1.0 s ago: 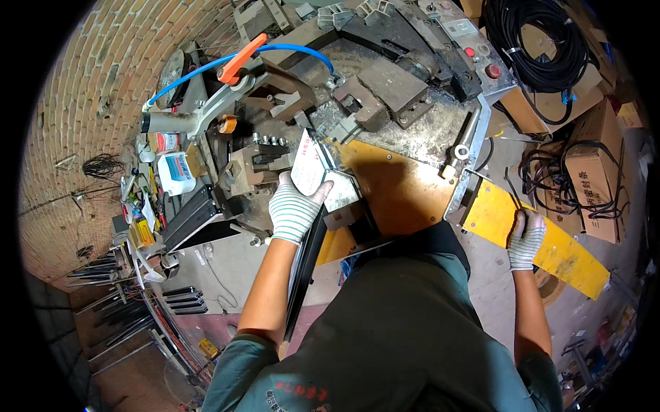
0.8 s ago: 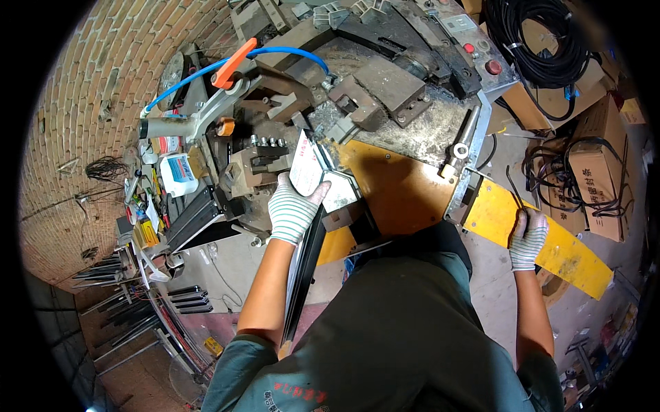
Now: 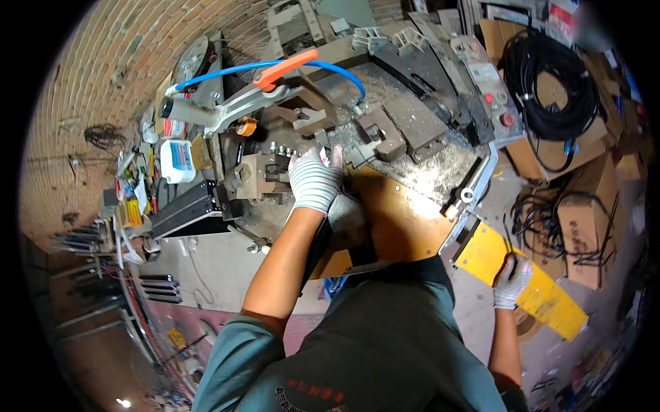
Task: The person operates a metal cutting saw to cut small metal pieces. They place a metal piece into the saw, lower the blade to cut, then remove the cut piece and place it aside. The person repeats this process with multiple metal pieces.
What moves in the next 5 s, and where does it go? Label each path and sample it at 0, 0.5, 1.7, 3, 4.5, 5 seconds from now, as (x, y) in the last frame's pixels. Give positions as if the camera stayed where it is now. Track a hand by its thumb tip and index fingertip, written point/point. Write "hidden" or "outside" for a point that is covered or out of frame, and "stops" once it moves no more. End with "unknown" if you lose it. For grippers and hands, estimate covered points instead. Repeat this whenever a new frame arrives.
long aluminium profile with white printed film: (312, 250) (268, 270) (280, 275) (273, 277) (280, 276) (279, 276)
dark metal hex key: (508, 235) (510, 237) (338, 95) (294, 147) (328, 100) (331, 96)
right hand: (512, 258)/(515, 255) (517, 256)/(520, 253) (362, 100)/(364, 88) (270, 201)/(281, 198) (358, 95)/(359, 90) (362, 89)/(363, 83)

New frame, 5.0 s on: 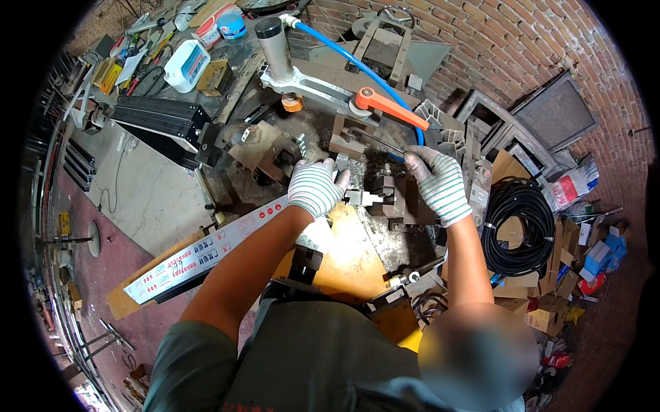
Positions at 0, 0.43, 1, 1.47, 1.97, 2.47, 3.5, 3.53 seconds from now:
long aluminium profile with white printed film: (218, 247) (217, 247) (218, 249) (220, 244) (223, 236) (232, 225) (223, 232) (221, 232)
dark metal hex key: (381, 141) (377, 147) (365, 145) (393, 197) (362, 196) hidden hidden hidden
left hand: (346, 172)/(330, 169) (345, 173)/(328, 171) (347, 175)/(330, 175) (344, 183)/(328, 178) (334, 177)/(320, 177) (336, 172)/(320, 174) stops
right hand: (408, 158)/(410, 152) (397, 164)/(398, 165) (377, 142)/(389, 171) (374, 148)/(370, 177) (373, 208)/(365, 210) (481, 202)/(477, 204) (460, 232)/(472, 225) (460, 232)/(472, 223)

